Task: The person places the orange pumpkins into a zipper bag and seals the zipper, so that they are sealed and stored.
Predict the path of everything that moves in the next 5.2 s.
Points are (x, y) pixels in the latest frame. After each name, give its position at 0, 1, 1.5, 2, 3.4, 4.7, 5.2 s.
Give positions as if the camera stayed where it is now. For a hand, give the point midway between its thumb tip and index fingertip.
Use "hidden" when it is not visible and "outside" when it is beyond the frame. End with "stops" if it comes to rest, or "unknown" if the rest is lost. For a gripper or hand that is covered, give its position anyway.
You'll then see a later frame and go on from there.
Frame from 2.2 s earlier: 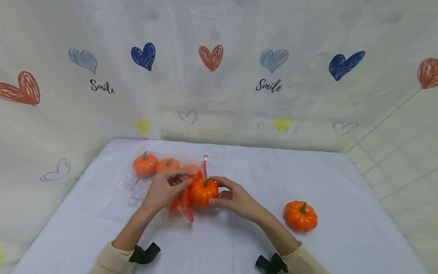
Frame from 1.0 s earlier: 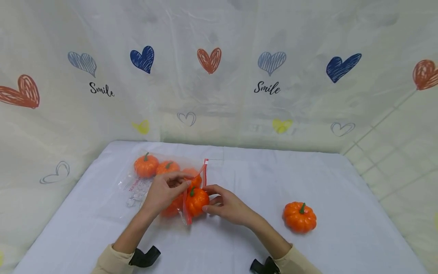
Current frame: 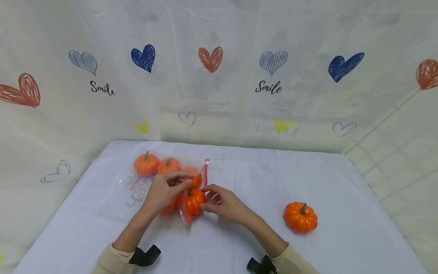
small orange pumpkin: (193, 202) (187, 203) stops
right hand: (206, 201) (201, 203) (202, 201) (224, 188) (275, 182) (310, 189) (315, 201)

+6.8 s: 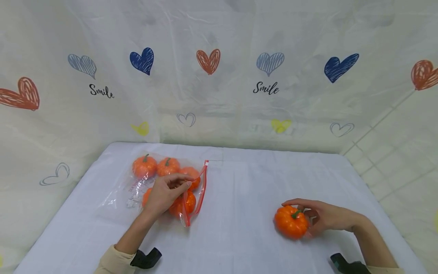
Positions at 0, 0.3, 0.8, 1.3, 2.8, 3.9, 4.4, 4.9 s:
small orange pumpkin: (292, 221) (288, 215) (281, 206) (273, 198) (249, 189) (230, 189) (224, 190) (217, 193)
right hand: (301, 220) (298, 214) (290, 205) (281, 198) (257, 189) (239, 189) (232, 189) (225, 192)

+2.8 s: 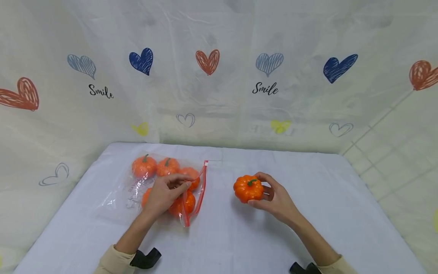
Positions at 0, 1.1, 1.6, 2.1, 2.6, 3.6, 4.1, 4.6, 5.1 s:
small orange pumpkin: (248, 189) (230, 189) (223, 190) (217, 193) (210, 196) (205, 202) (200, 203) stops
right hand: (256, 189) (238, 189) (231, 189) (225, 192) (217, 195) (212, 202) (208, 203) (205, 204) (209, 204)

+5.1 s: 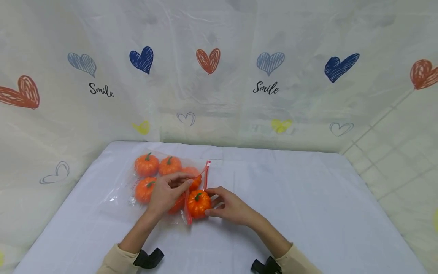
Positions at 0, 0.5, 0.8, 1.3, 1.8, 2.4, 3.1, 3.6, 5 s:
small orange pumpkin: (198, 204) (195, 202) (193, 202) (189, 203) (186, 203) (184, 204) (180, 204) stops
right hand: (210, 203) (206, 202) (204, 202) (201, 203) (199, 203) (199, 203) (195, 202) (196, 204) (216, 179)

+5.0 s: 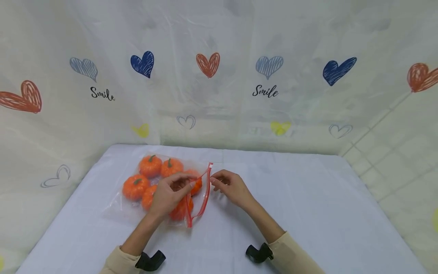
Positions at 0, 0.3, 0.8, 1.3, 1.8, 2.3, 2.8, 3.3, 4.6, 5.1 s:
left hand: (201, 182) (200, 180) (199, 168) (199, 160) (205, 160) (209, 160) stops
right hand: (216, 182) (216, 179) (216, 174) (217, 172) (216, 172) (217, 171) (215, 172) (213, 169) stops

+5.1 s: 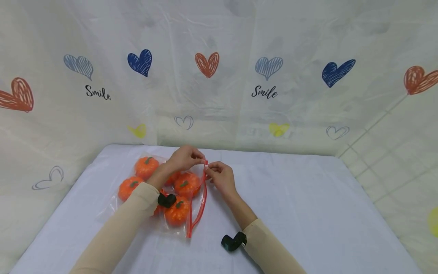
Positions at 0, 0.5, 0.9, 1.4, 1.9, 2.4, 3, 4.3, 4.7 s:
left hand: (210, 163) (210, 161) (210, 164) (211, 163) (211, 160) (211, 159) (209, 156) (206, 153) (205, 152)
right hand: (211, 168) (210, 169) (210, 169) (210, 168) (210, 168) (209, 169) (208, 171) (206, 181) (205, 184)

